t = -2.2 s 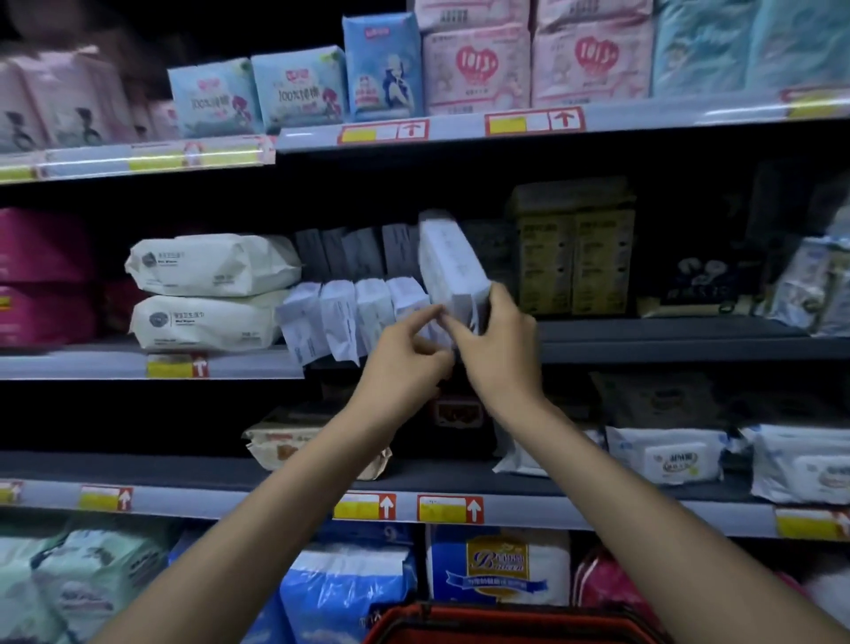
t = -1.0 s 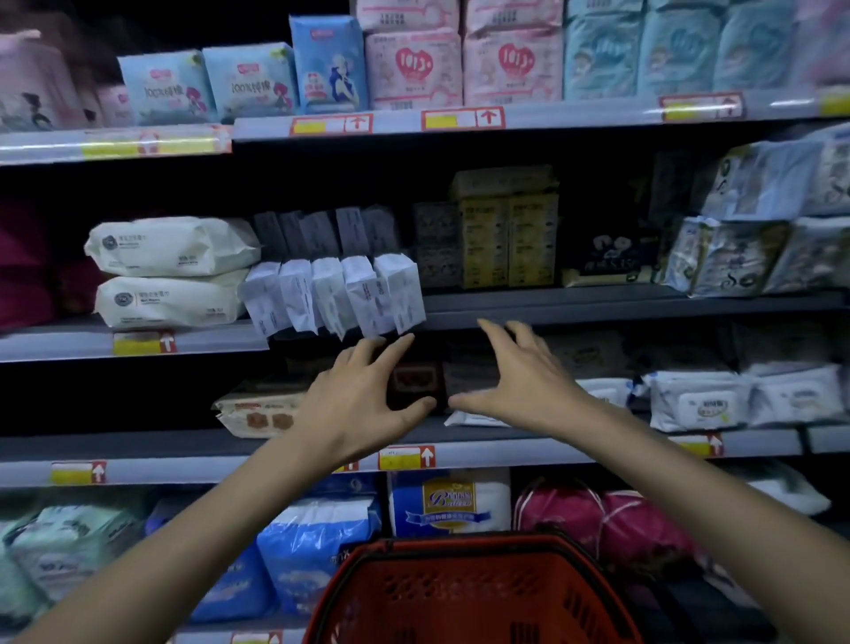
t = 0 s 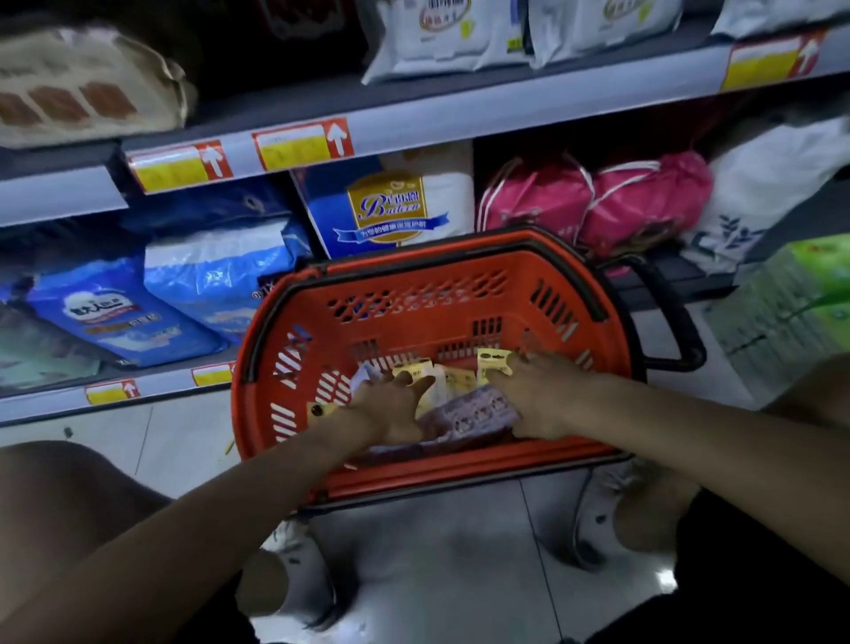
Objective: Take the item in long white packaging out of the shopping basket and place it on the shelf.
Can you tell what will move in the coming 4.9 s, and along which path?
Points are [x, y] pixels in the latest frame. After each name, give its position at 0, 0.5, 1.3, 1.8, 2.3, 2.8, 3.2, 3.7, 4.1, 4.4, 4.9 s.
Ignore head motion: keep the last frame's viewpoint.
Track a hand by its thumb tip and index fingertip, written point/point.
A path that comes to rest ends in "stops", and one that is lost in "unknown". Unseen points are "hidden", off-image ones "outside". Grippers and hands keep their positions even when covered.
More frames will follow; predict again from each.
long white wipes pack: [465, 417] [475, 412] [412, 380] [403, 369] [419, 306] [424, 277] [401, 278] [393, 267] [385, 283] [366, 259] [241, 132]
left hand: [443, 428]/[427, 373] [443, 437]/[434, 429] [431, 380]/[412, 382] [402, 340]/[418, 364] [369, 311]/[382, 332] [353, 284]/[370, 293] [327, 261]/[350, 277] [323, 278]/[340, 265] [303, 269]/[333, 258] [281, 259]/[311, 234] [80, 82]/[119, 85]
right hand: [512, 424]/[489, 371] [528, 412]/[519, 396] [474, 383]/[467, 343] [449, 400]/[425, 345] [433, 310]/[450, 304] [464, 270]/[468, 266] [449, 281]/[436, 283] [436, 310]/[433, 245] [479, 299]/[427, 255] [461, 255]/[424, 237] [413, 202]/[353, 72]

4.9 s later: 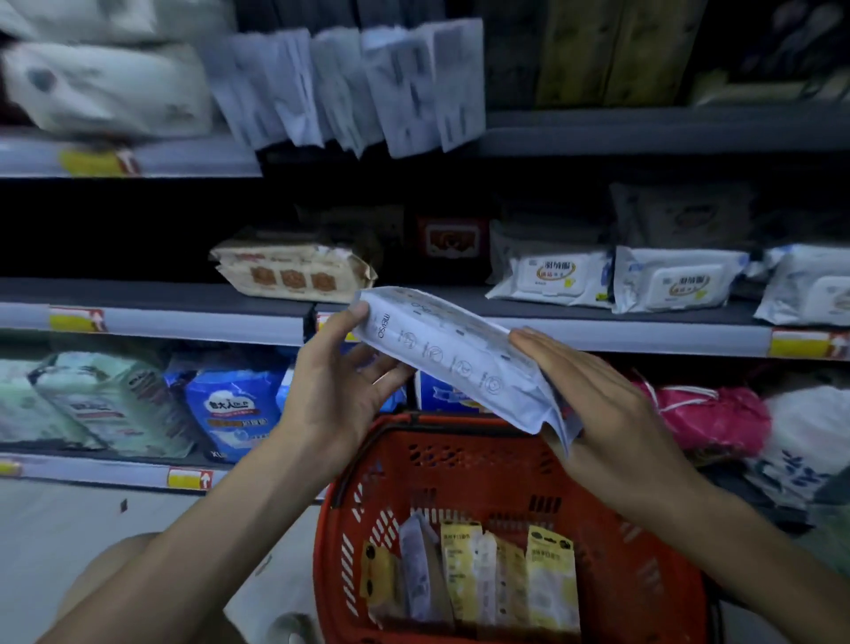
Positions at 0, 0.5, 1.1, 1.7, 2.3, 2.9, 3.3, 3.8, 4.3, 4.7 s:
long white wipes pack: [458, 359] outside outside outside stops
long white wipes pack: [424, 570] [424, 570] [424, 570] [424, 570] [424, 570] [424, 570] [424, 570] [444, 557] [452, 512] [482, 476]
left hand: [373, 312]/[387, 313] [190, 35]/[224, 3] outside [191, 84]/outside [331, 318]/[307, 205] [456, 526]/[441, 471] [446, 577]/[424, 533] [440, 574]/[419, 551] [433, 527]/[432, 518] [463, 488]/[461, 492]
right hand: [538, 407]/[523, 333] [325, 154]/[362, 50] outside [223, 72]/outside [422, 390]/[435, 221] [532, 568]/[524, 484] [552, 596]/[545, 555] [568, 603]/[559, 562] [535, 570]/[525, 519] [507, 463]/[522, 432]

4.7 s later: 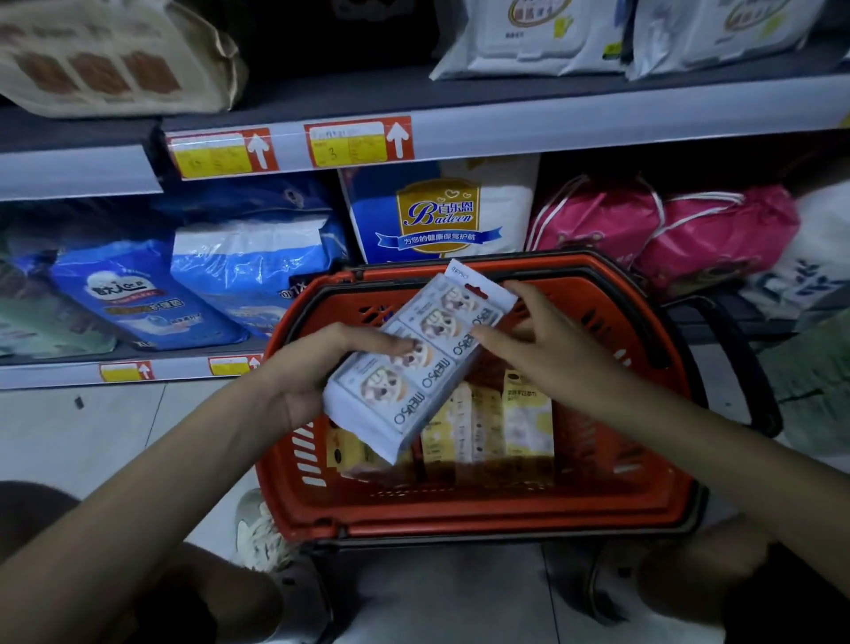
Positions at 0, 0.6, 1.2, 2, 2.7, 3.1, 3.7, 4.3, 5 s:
long white wipes pack: [416, 360] [414, 345] [441, 344] [364, 263] hidden hidden hidden hidden hidden
left hand: [411, 364]/[417, 362] [382, 332]/[409, 351] [393, 313]/[415, 331] [329, 237]/[333, 232] unknown
right hand: [470, 323]/[490, 280] [468, 369]/[490, 312] [514, 318]/[494, 310] [481, 348]/[494, 304] unknown

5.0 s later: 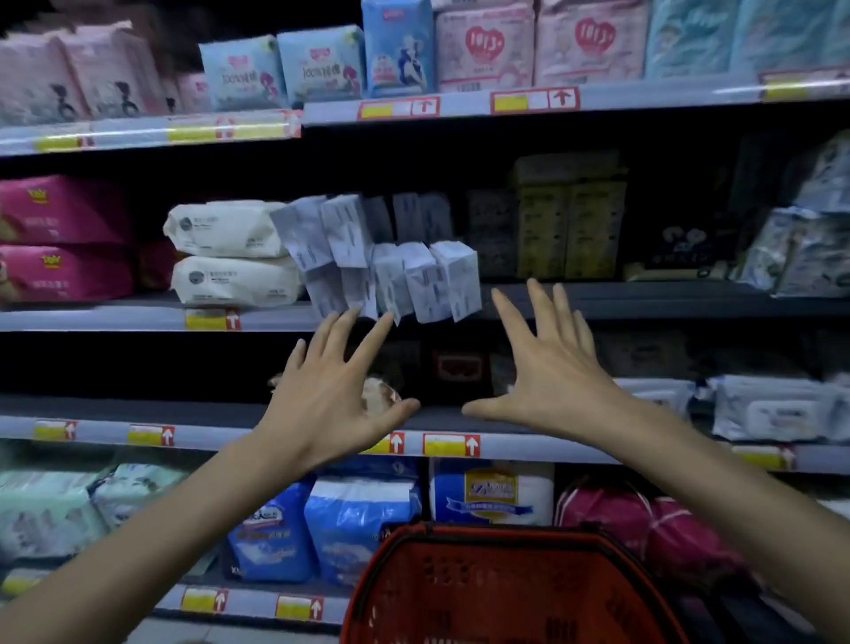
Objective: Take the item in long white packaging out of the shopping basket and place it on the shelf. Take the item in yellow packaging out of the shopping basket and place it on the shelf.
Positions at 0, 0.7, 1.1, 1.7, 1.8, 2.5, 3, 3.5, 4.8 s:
yellow wipes pack: outside outside outside outside outside outside [494, 607] [533, 543] [545, 524]
left hand: [417, 395]/[387, 306] outside/[491, 603] outside outside outside outside [499, 541]/[495, 580] [500, 516]/[523, 530] [539, 551]/[530, 519]
right hand: [454, 404]/[499, 280] outside/[562, 600] outside outside outside outside/[533, 586] outside/[513, 569] [522, 568]/[537, 541] [553, 547]/[560, 501]

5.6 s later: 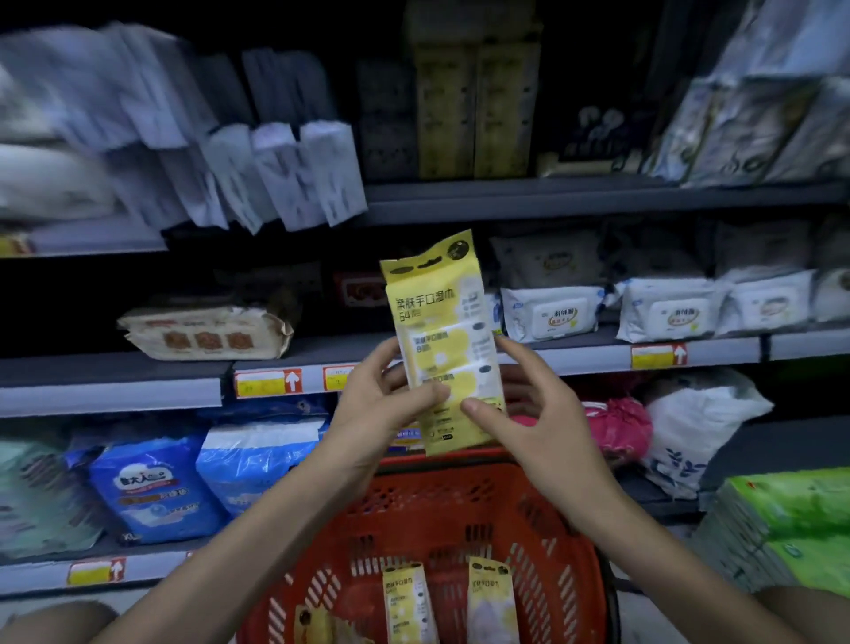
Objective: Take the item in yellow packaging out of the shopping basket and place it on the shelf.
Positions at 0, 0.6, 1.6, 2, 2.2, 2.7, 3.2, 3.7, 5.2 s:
yellow wipes pack: [445, 343] [479, 120] [512, 118] [517, 125] stops
yellow wipes pack: [409, 604] [409, 604] [409, 604] [409, 604] [409, 604] [409, 604] [409, 604] [428, 583] [426, 526]
left hand: [444, 393]/[431, 344] [483, 124]/[487, 97] [511, 173]/[486, 133] [499, 255]/[476, 170] [484, 364]/[460, 275] [447, 556]/[430, 483] outside/[400, 593] [432, 620]/[389, 602] [413, 548]/[402, 537]
right hand: [468, 400]/[492, 330] [498, 153]/[531, 83] [522, 155]/[547, 122] [501, 243]/[549, 162] [493, 379]/[520, 265] [502, 591]/[494, 501] [512, 631]/[496, 609] [514, 612]/[493, 602] [450, 580]/[457, 525]

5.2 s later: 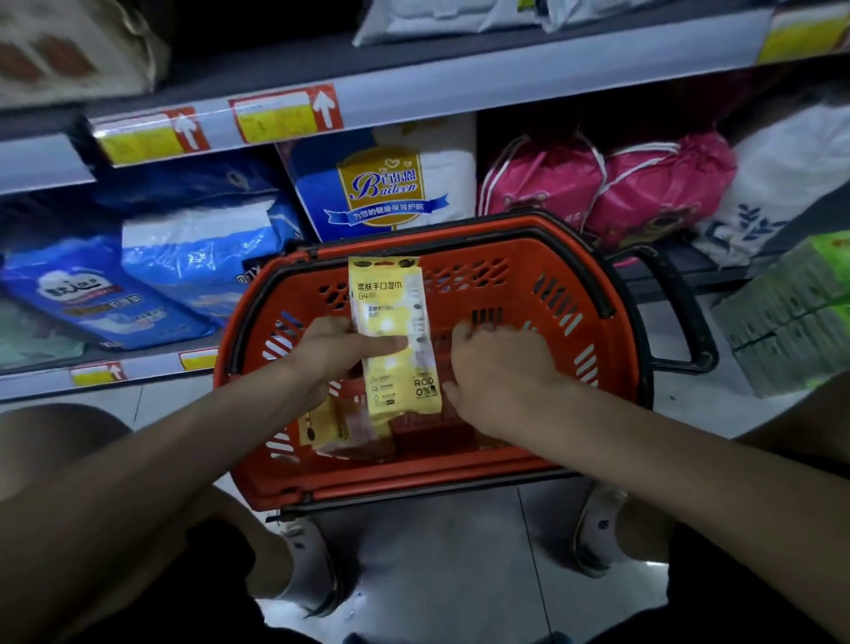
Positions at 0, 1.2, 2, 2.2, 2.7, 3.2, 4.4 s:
yellow wipes pack: [394, 337] [376, 237] hidden hidden hidden hidden hidden
left hand: [405, 345]/[394, 334] [392, 272]/[407, 287] [398, 259]/[396, 232] [378, 226]/[368, 188] unknown
right hand: [451, 376]/[460, 317] [466, 305]/[438, 292] [396, 320]/[417, 205] [398, 292]/[427, 132] unknown

